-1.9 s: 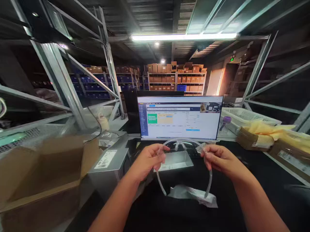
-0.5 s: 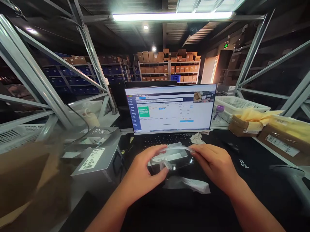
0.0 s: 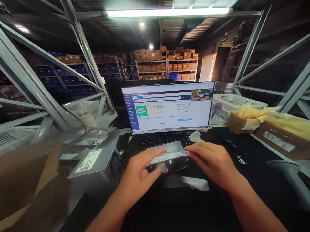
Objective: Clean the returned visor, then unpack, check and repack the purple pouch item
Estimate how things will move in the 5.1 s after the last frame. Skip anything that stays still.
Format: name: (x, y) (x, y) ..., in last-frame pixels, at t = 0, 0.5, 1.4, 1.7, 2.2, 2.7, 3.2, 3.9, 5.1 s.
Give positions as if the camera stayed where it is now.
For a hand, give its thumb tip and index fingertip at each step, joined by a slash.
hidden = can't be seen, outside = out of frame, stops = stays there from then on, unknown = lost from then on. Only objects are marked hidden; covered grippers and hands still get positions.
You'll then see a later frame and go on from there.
clear plastic visor glasses: (169, 160) (161, 145) (165, 151) (159, 140) (161, 141) (179, 147) (171, 146) (176, 148) (173, 165)
white cleaning cloth: (196, 137) (196, 137) (199, 138) (195, 142) (152, 165) (174, 164) (172, 161) (182, 167) hidden
left hand: (161, 163)/(166, 151) (151, 153)/(150, 141) (157, 156)/(163, 143) (152, 155)/(154, 135) (157, 156)/(156, 136) (174, 165)/(175, 146) (170, 164)/(167, 144) (170, 166)/(172, 146) (156, 168)/(174, 153)
right hand: (191, 154)/(186, 150) (214, 130)/(213, 132) (203, 132)/(203, 135) (201, 126)/(203, 133) (168, 163)/(165, 172) (174, 156)/(175, 154) (167, 166)/(168, 164) (177, 155)/(180, 150) unknown

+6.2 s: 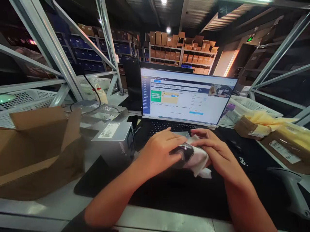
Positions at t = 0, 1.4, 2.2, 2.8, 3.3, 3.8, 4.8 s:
clear plastic visor glasses: (185, 153) (184, 153) (188, 156) (188, 160) (191, 160) (188, 155) (189, 153)
white cleaning cloth: (198, 159) (197, 162) (201, 163) (195, 166) (206, 171) (201, 157) (203, 157)
left hand: (178, 149)/(189, 142) (177, 150)/(187, 142) (181, 151)/(188, 148) (184, 155)/(192, 151) (185, 157)/(192, 154) (182, 152)/(190, 147) (180, 148)/(186, 143)
right hand: (203, 144)/(191, 147) (200, 162)/(216, 161) (198, 168)/(216, 166) (194, 167)/(209, 170) (201, 173)/(217, 172) (203, 160)/(216, 155) (204, 161)/(217, 157)

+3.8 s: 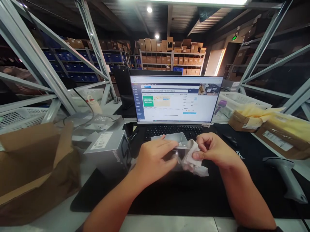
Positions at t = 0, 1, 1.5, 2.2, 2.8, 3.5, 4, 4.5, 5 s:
clear plastic visor glasses: (179, 156) (180, 155) (170, 138) (174, 139) (175, 138) (175, 137) (181, 142) (181, 149) (177, 152)
white cleaning cloth: (192, 157) (194, 157) (227, 118) (176, 153) (177, 149) (178, 146) (190, 137) (229, 126) (188, 160)
left hand: (173, 154)/(180, 148) (172, 150)/(177, 145) (161, 143)/(162, 133) (175, 149)/(171, 130) (176, 150)/(175, 132) (173, 150)/(174, 130) (175, 149)/(184, 134) (169, 150)/(180, 139) (172, 151)/(176, 146)
right hand: (192, 159)/(206, 153) (195, 160)/(207, 154) (239, 115)/(234, 117) (176, 149)/(188, 160) (181, 144)/(194, 157) (179, 143)/(193, 158) (196, 131)/(206, 142) (230, 129)/(244, 148) (185, 156)/(204, 159)

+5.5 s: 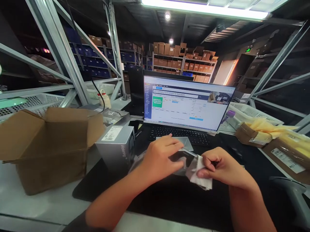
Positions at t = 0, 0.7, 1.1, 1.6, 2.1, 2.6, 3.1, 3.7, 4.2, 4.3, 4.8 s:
clear plastic visor glasses: (186, 159) (184, 161) (183, 161) (198, 139) (194, 149) (201, 155) (190, 146) (189, 145) (195, 152) (194, 145) (197, 157)
white cleaning cloth: (198, 171) (192, 173) (200, 173) (199, 149) (190, 159) (212, 144) (186, 157) (185, 151) (205, 140) (190, 150) (210, 142)
left hand: (181, 156)/(185, 151) (183, 157)/(187, 155) (177, 151)/(182, 147) (176, 150)/(184, 135) (186, 156)/(192, 148) (190, 160)/(200, 156) (187, 155)/(192, 145) (185, 153)/(190, 145) (188, 155)/(195, 152) (187, 155)/(193, 147) (188, 157)/(195, 159)
right hand: (195, 174)/(216, 171) (186, 170)/(210, 173) (199, 173)/(221, 170) (202, 145)/(217, 158) (188, 156)/(199, 170) (217, 138)/(228, 148) (187, 152)/(201, 166) (185, 153)/(197, 168) (205, 138)/(218, 153) (193, 147)/(207, 164) (217, 135)/(226, 148)

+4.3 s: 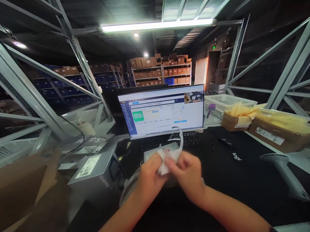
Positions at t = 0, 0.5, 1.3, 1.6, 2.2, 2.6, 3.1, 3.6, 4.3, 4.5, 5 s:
clear plastic visor glasses: (171, 153) (176, 166) (173, 172) (171, 175) (171, 173) (177, 180) (177, 181) (174, 171) (177, 174) (176, 174) (174, 173)
white cleaning cloth: (168, 160) (184, 147) (185, 159) (175, 181) (174, 182) (190, 178) (192, 179) (177, 181) (205, 134) (208, 137) (194, 148)
left hand: (169, 166)/(171, 156) (170, 168)/(176, 168) (165, 174)/(167, 176) (171, 175)/(168, 182) (169, 171)/(167, 177) (172, 179)/(171, 182) (168, 178)/(170, 180) (171, 174)/(173, 177) (166, 176)/(163, 180) (164, 175)/(163, 178) (166, 176)/(164, 177)
right hand: (169, 156)/(186, 170) (185, 138)/(202, 146) (186, 158)/(210, 161) (171, 182)/(188, 178) (173, 178)/(185, 173) (190, 187)/(202, 165) (199, 189)/(207, 164) (180, 177)/(192, 175) (205, 131)/(223, 138) (209, 135)/(226, 140) (198, 142)/(212, 146)

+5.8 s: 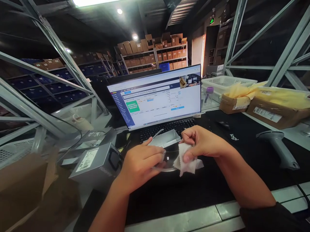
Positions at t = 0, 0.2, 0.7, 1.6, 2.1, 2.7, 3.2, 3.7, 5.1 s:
clear plastic visor glasses: (169, 161) (168, 161) (167, 158) (161, 151) (152, 143) (157, 145) (164, 146) (165, 144) (166, 146)
white cleaning cloth: (187, 159) (186, 159) (185, 149) (195, 117) (174, 137) (162, 140) (172, 136) (173, 139) (175, 140)
left hand: (163, 161)/(161, 163) (162, 160)/(160, 163) (160, 159)/(158, 162) (153, 155)/(150, 154) (148, 145)/(146, 144) (160, 146)/(156, 142) (162, 150)/(162, 148) (164, 149)/(165, 147) (166, 149)/(167, 148)
right hand: (183, 163)/(195, 142) (183, 166)/(193, 144) (183, 151)/(198, 134) (200, 112)/(204, 112) (180, 132)/(183, 129) (161, 146)/(174, 143) (173, 133)/(183, 130) (173, 131)/(180, 130) (174, 130)/(185, 132)

